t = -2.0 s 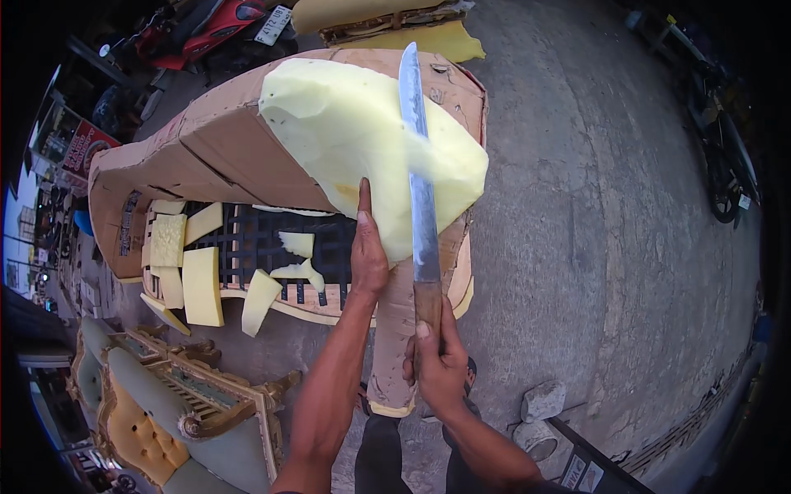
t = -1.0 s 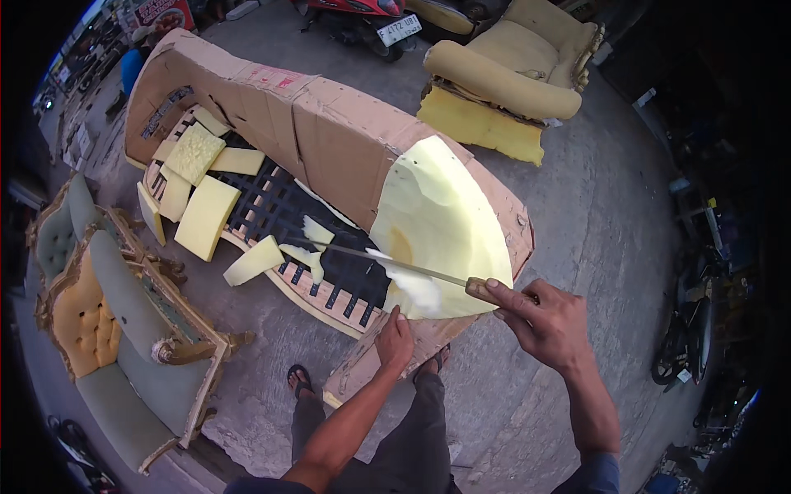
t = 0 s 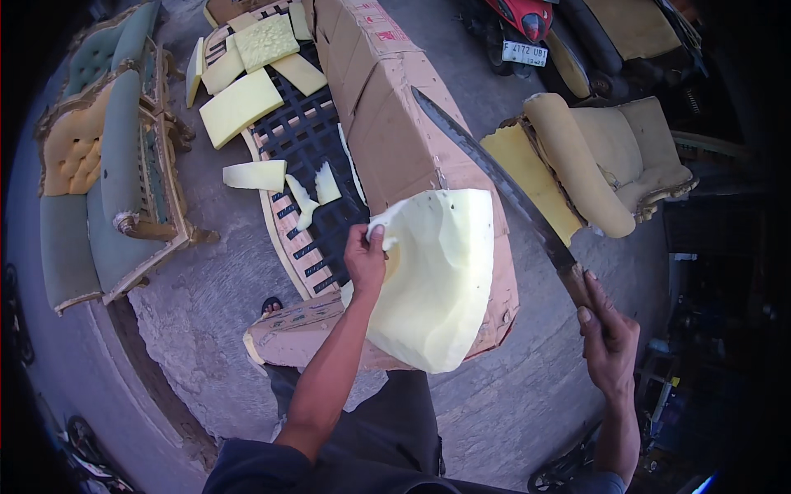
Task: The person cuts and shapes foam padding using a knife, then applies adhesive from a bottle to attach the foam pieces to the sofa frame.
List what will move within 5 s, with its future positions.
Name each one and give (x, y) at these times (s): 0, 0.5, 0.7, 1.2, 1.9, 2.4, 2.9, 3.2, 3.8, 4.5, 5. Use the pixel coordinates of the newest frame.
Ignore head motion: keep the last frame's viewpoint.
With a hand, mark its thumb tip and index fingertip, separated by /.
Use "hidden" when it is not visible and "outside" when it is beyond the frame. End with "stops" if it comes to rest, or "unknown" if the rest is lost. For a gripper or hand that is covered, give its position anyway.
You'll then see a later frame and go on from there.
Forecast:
long knife with wooden handle: (522, 204) (488, 219) (486, 240) (484, 227) (470, 234) (474, 255) (465, 270) (464, 275) (469, 240) (477, 233) (492, 272)
thin foam sliver: (381, 228) (391, 191) stops
small foam shaving: hidden hidden hidden hidden hidden (455, 243) (451, 246) (450, 247) (305, 205) (317, 271) (317, 271)
left hand: (373, 226)/(361, 223) (397, 202)/(391, 200) (398, 216)/(390, 215) (363, 265)/(362, 264) (389, 213)/(392, 198) (433, 227)/(441, 218) (440, 228)/(440, 217) (442, 227)/(442, 218) (309, 208)/(291, 186) (381, 289)/(382, 284) (385, 237)/(383, 220)
right hand: (582, 312)/(586, 273) (565, 322)/(565, 282) (567, 315)/(559, 272) (577, 301)/(563, 255) (558, 301)/(547, 266) (536, 306)/(519, 270) (504, 314)/(495, 279) (494, 315)/(488, 276) (531, 315)/(522, 278) (535, 297)/(528, 266) (544, 325)/(537, 296)

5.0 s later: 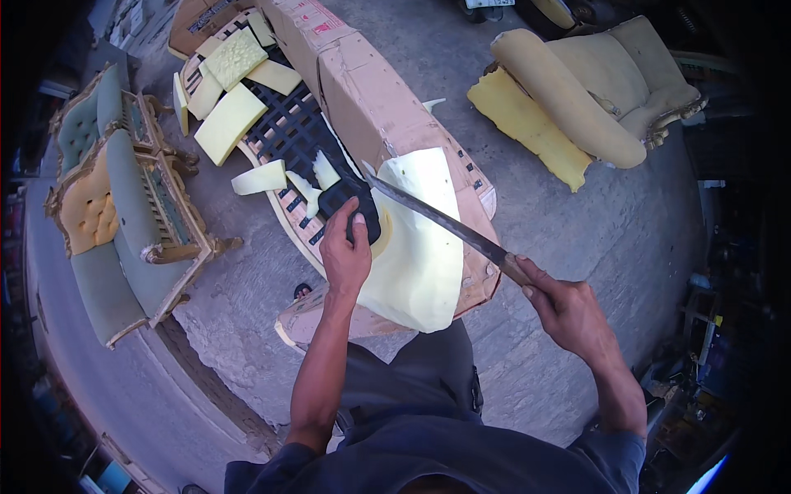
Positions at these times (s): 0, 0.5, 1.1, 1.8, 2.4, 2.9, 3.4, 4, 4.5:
long knife with wooden handle: (455, 227) (443, 240) (446, 267) (434, 285) (408, 285) (413, 252) (434, 241) (431, 259) (429, 268)
curved foam offcut: hidden hidden (402, 238) (397, 239) (379, 244) (296, 193) (320, 176) stops
ragged foam shaving: hidden hidden hidden hidden hidden hidden hidden (412, 231) (417, 247)
left hand: (356, 213)/(353, 198) (387, 215)/(400, 197) (410, 228)/(412, 218) (405, 222)/(410, 213) (374, 226)/(377, 214) (275, 210)/(263, 203) (401, 257)/(403, 243) (395, 228)/(406, 211) (412, 231)/(414, 220)
right hand: (521, 275)/(509, 244) (508, 296)/(494, 267) (493, 325)/(482, 296) (463, 344)/(463, 312) (432, 345)/(436, 316) (456, 334)/(455, 296) (495, 322)/(485, 281) (480, 324)/(471, 285) (468, 328)/(462, 293)

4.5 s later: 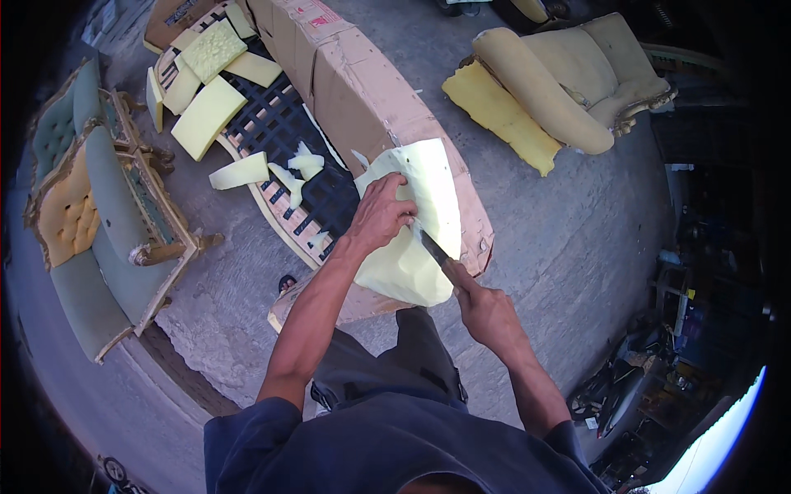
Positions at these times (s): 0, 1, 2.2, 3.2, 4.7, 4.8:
long knife with wooden handle: (431, 246) (412, 281) (435, 191) (407, 166) (447, 236) (451, 241)
long foam strip: hidden hidden hidden (388, 164) (405, 185) (407, 187)
left hand: (408, 213)/(410, 203) (412, 199)/(410, 192) (379, 245)/(373, 235) (379, 158)/(381, 137) (391, 166)/(393, 159) (393, 166)/(395, 159)
right hand: (470, 297)/(462, 266) (436, 333)/(438, 305) (483, 244)/(473, 222) (460, 218)/(446, 195) (505, 274)/(498, 251) (501, 276)/(494, 253)

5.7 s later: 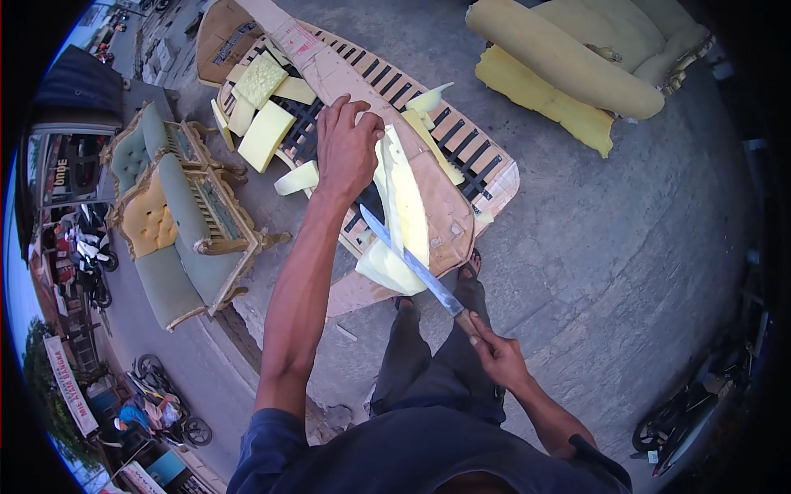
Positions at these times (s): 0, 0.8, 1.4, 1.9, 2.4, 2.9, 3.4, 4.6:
long knife with wooden handle: (418, 267) (398, 262) (400, 254) (388, 273) (377, 279) (367, 253) (394, 283) (538, 243)
long foam strip: (387, 185) (309, 109) hidden hidden hidden hidden hidden hidden
narrow foam strip: hidden hidden hidden hidden hidden (365, 251) (331, 220) (327, 239)
left hand: (375, 129)/(375, 126) (255, 122)/(244, 112) (358, 229)/(369, 224) (319, 236)/(323, 228) (362, 245)/(384, 235) (357, 241)/(361, 236) (307, 198)/(305, 195) (322, 250)/(320, 247)
right hand: (466, 333)/(465, 306) (417, 343)/(427, 318) (408, 335)/(424, 316) (400, 348)/(414, 332) (378, 344)/(393, 328) (361, 323)/(375, 308) (383, 372)/(402, 360) (457, 314)/(478, 307)

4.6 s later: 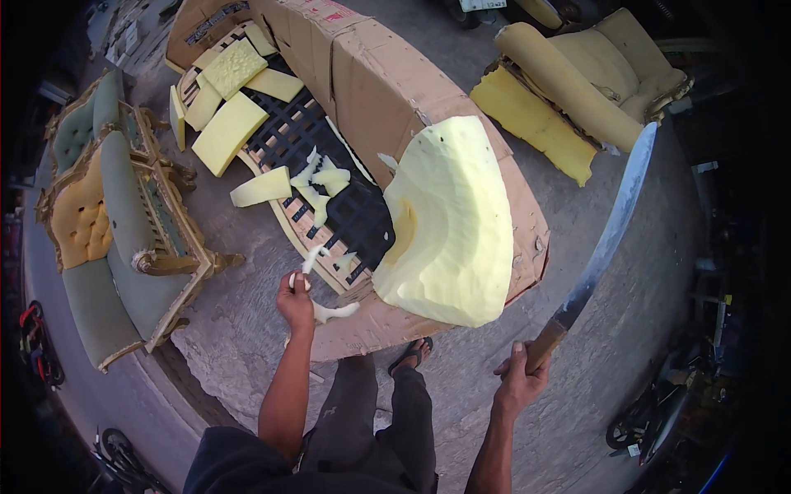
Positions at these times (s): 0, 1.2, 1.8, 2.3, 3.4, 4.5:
long knife with wooden handle: (599, 259) (635, 128) (560, 427) (340, 466) (321, 434) (640, 141)
cardboard-covered sofa backrest frame: (352, 80) (398, 44) (399, 51) stops
left hand: (306, 276)/(302, 272) (365, 300)/(365, 309) (330, 206)/(315, 172) (232, 305)/(235, 305) (221, 286)/(226, 287) (558, 104)/(564, 94)
right hand: (519, 342)/(533, 332) (606, 169)/(602, 165) (477, 408)/(473, 408) (331, 438)/(324, 440) (319, 416)/(328, 420) (577, 182)/(596, 194)

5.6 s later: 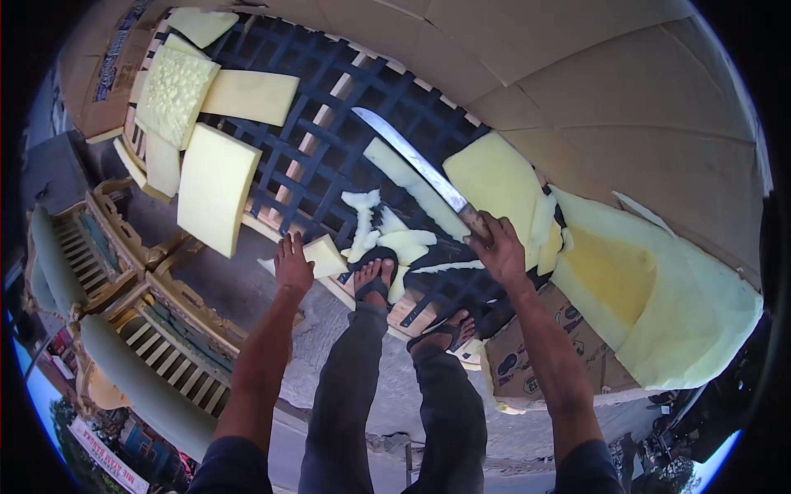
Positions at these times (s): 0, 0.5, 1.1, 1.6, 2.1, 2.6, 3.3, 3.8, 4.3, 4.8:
long knife with wooden handle: (426, 170) (420, 146) (420, 146) (420, 146) (420, 146) (420, 146) (420, 146) (420, 146) (420, 146) hidden
large rectangular yellow foam sheet: (497, 191) (495, 210) (575, 414) (732, 297) (724, 279) (724, 310) (740, 256) (728, 281) (717, 281) (720, 271)
left hand: (318, 261)/(305, 232) (334, 249)/(329, 232) (640, 408)/(677, 277) unknown
right hand: (485, 234)/(497, 210) (514, 210)/(531, 197) (644, 444)/(661, 411) (746, 340)/(750, 333) (733, 336)/(722, 337) (725, 364)/(715, 362) (742, 321)/(740, 316) (717, 354)/(716, 346) (702, 355)/(708, 348) (700, 352)/(708, 344)

